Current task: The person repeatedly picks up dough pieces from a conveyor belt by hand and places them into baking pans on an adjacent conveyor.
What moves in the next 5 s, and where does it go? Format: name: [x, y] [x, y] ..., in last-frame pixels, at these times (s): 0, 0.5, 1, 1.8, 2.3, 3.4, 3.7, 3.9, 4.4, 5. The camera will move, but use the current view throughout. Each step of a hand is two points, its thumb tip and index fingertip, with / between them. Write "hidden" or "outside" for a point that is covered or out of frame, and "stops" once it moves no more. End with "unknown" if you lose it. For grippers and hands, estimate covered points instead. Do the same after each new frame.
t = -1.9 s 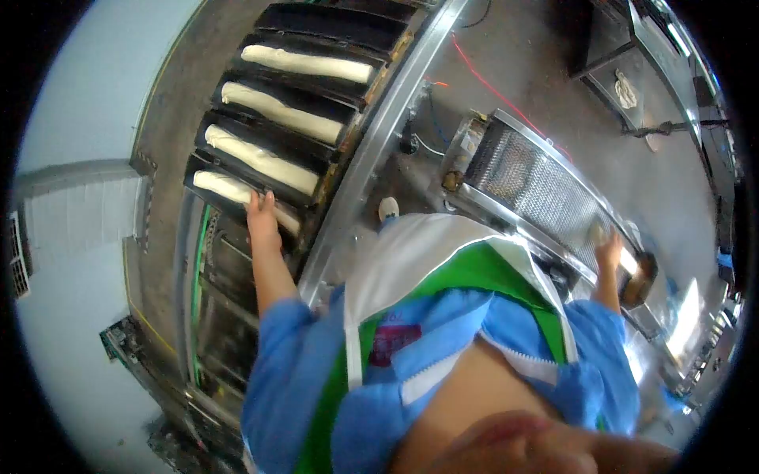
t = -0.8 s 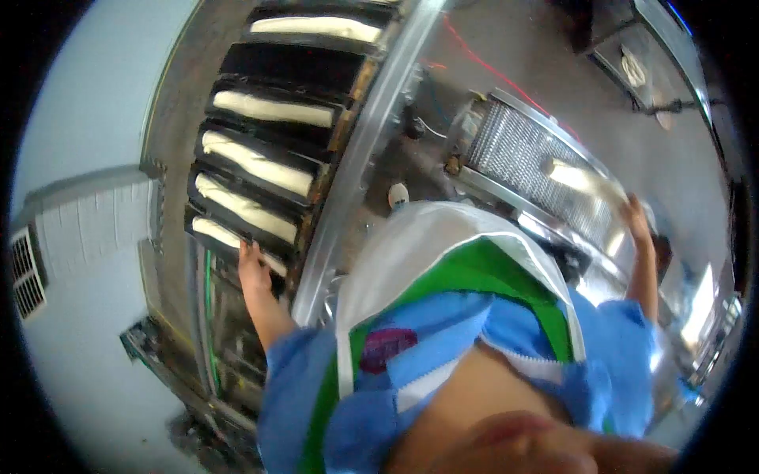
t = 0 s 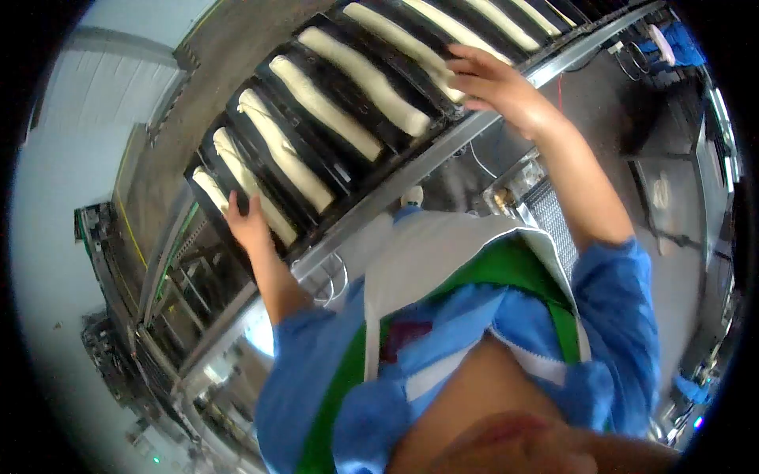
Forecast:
long white dough piece: [365, 78] [365, 78] [363, 77] [333, 93] [333, 93] [333, 93] [333, 93] hidden hidden hidden
long white dough piece: hidden hidden hidden [658, 194] [666, 165] outside stops
long white dough piece: hidden hidden hidden hidden [701, 237] [701, 237] [701, 237] [701, 237] [694, 132] [691, 104]
left hand: [255, 193]/[235, 192] [337, 125]/[316, 108] [368, 112]/[347, 91] [366, 131]/[341, 115] [411, 111]/[383, 96] outside outside outside outside outside
right hand: [458, 78]/[452, 51] [593, 172]/[591, 165] [624, 169]/[625, 163] [666, 191]/[671, 177] [678, 183]/[681, 175] [620, 6]/outside [666, 89]/[667, 90] [683, 132]/[687, 133] [697, 149]/[703, 147] [694, 117]/[693, 118]

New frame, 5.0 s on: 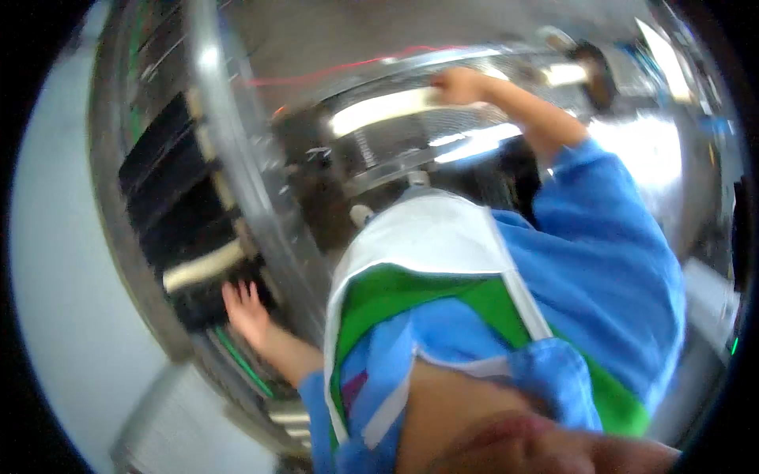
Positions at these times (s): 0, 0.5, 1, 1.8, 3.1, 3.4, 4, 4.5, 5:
black five-slot baking pan: [190, 219] [265, 239] [334, 210] [270, 167] [339, 456] [330, 428] [328, 371] [568, 426] hidden
long white dough piece: [409, 102] [452, 175] [353, 219] [353, 219] [353, 219] [292, 343] outside stops
long white dough piece: [565, 75] hidden hidden [570, 114] outside outside stops
long white dough piece: hidden hidden hidden [642, 120] [642, 120] [642, 120] [642, 120] [626, 114] [648, 111]
left hand: [225, 289]/[227, 282] [332, 313]/[318, 303] [407, 284]/[383, 279] [347, 248]/[322, 245] [453, 473]/[404, 454] [454, 454]/[403, 433] [443, 418]/[391, 389] [527, 440]/[423, 392] unknown
right hand: [435, 99]/[435, 87] [431, 117]/[395, 117] [419, 162]/[394, 144] [600, 127]/[595, 107] [457, 473]/[415, 451] [444, 372]/[376, 346] [640, 116]/[635, 92] [665, 140]/[663, 119] [692, 126]/[679, 112]

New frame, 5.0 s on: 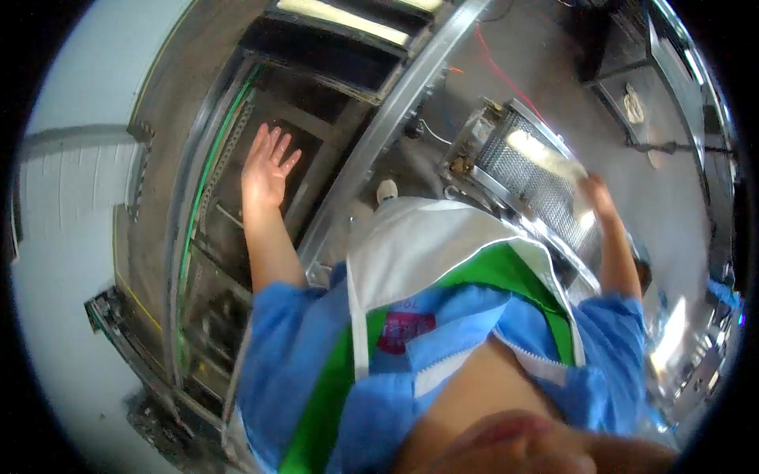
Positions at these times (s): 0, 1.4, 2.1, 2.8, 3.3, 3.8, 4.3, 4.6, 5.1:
black five-slot baking pan: [350, 21] [292, 42] [253, 97] [231, 111] [241, 71] stops
long white dough piece: [555, 164] [227, 126] [205, 182] [184, 188] [191, 151] [191, 151] [191, 151] [191, 151] hidden
long white dough piece: hidden [611, 218] [590, 131] [267, 28] [291, 21] [304, 37] [302, 50] [232, 74] [232, 74]
long white dough piece: hidden hidden hidden hidden [634, 208] [634, 208] [633, 152] [645, 126] [632, 95]
left hand: [266, 139]/[263, 128] [244, 102]/[232, 115] [218, 161]/[207, 173] [211, 176]/[204, 180] [283, 49]/[269, 45] [340, 35]/[321, 25] [358, 23]/[337, 27] [350, 16]/[333, 17] [591, 14]/outside
right hand: [576, 177]/[574, 169] [614, 230]/[623, 215] [608, 139]/[597, 134] [306, 28]/[319, 10] [586, 137]/[596, 135] [621, 157]/[625, 157] [634, 135]/[638, 126] [659, 122]/[659, 106] [680, 133]/[678, 110]

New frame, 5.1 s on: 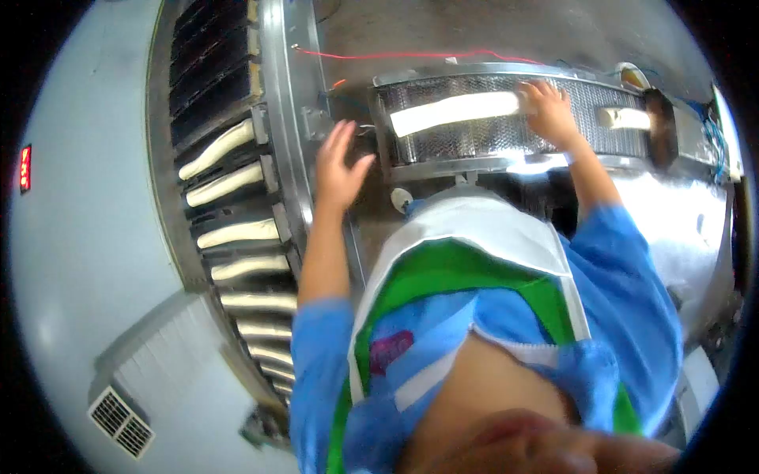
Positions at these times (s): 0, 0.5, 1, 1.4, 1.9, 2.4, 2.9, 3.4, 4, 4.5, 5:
black five-slot baking pan: [213, 57] [213, 57] [213, 57] [213, 57] [222, 104] [235, 107] [252, 105] [256, 107] [251, 82] [248, 75] [257, 69]
long white dough piece: [468, 107] [452, 93] [323, 89] [214, 136] [219, 168] [234, 177] [247, 168] [248, 168] [242, 139] [238, 132] [246, 125]
long white dough piece: [627, 118] [627, 118] [627, 118] [627, 118] [520, 59] [497, 46] [285, 8] [247, 73] stops
long white dough piece: hidden hidden hidden hidden hidden hidden hidden hidden [529, 61] [495, 49] outside
left hand: [370, 158]/[352, 126] [400, 132]/[390, 114] [249, 118]/[251, 102] [190, 152]/[169, 141] [235, 156]/[222, 155] [262, 168]/[244, 168] [249, 156]/[243, 160] [234, 153]/[236, 162] [257, 122]/[252, 133] [259, 114]/[253, 121] [271, 106]/[265, 113]
right hand: [540, 114]/[525, 86] [534, 102]/[524, 76] [404, 73]/[384, 53] [268, 91]/[249, 80] [519, 59]/[509, 39] [517, 46]/[518, 44] [252, 24]/[256, 36] [283, 73]/[274, 61] [530, 66]/[525, 45] [501, 48]/[503, 41] [249, 23]/[254, 20]

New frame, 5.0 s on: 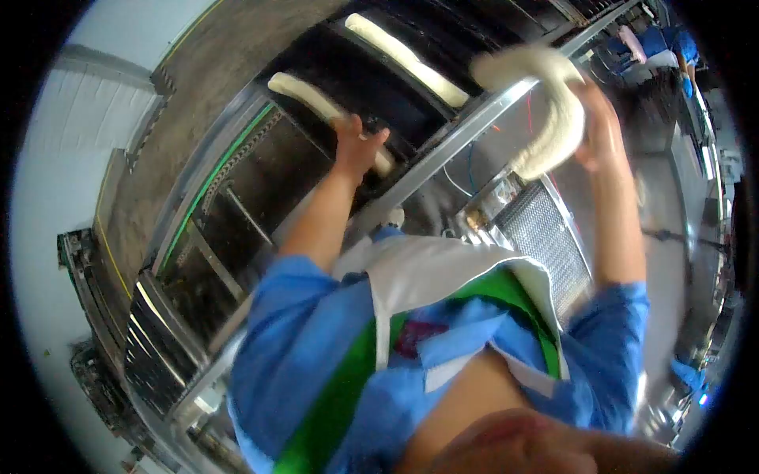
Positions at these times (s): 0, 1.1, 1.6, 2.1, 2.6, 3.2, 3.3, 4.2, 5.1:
black five-slot baking pan: [403, 65] [402, 62] [399, 62] [389, 65] [362, 88] [344, 98] [334, 92] stops
long white dough piece: [332, 115] [329, 117] [321, 121] [305, 125] [281, 149] [268, 155] [258, 158] stops
long white dough piece: [560, 95] [301, 117] stops
long white dough piece: hidden [583, 316] [577, 297] [606, 164] [406, 48] [406, 48] [406, 48] [382, 48] [328, 86]
long white dough piece: hidden hidden hidden hidden hidden [581, 306] [581, 302] [622, 160] [369, 58]
left hand: [385, 131]/[360, 121] [368, 133]/[337, 118] [363, 137]/[334, 120] [355, 146]/[323, 124] [325, 176]/[299, 154] [294, 158]/[278, 166] [291, 134]/[270, 141] [431, 52]/[412, 14] [420, 82]/[387, 79]
right hand: [574, 80]/[557, 70] [581, 321]/[586, 308] [581, 305]/[583, 300] [610, 175]/[599, 136] [492, 92]/[496, 66] [584, 308]/[587, 296] [588, 303]/[590, 292] [656, 136]/[639, 118] [492, 9]/outside

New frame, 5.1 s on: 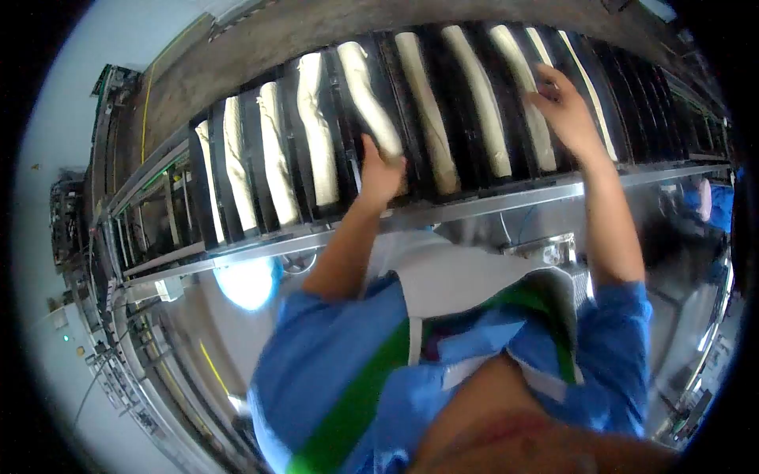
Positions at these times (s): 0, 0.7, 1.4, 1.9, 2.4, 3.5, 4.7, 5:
black five-slot baking pan: [640, 109] [640, 109] [640, 109] [640, 109] [612, 104] [593, 112] [609, 95] [611, 102]
long white dough piece: hidden hidden [616, 399] [617, 378] [681, 326] [641, 118] stops
left hand: [398, 162]/[368, 142] [322, 99]/[322, 88] [585, 119]/[582, 88] [635, 159]/[625, 124] [617, 156]/[592, 123] [574, 149]/[557, 130] [599, 153]/[587, 149] [613, 179]/[604, 168]
right hand: [533, 96]/[541, 69] [637, 289]/[649, 284] [615, 385]/[623, 388] [616, 396]/[623, 390] [702, 328]/[695, 315] [630, 362]/[635, 362] [562, 421]/[567, 438] [538, 427]/[543, 443]

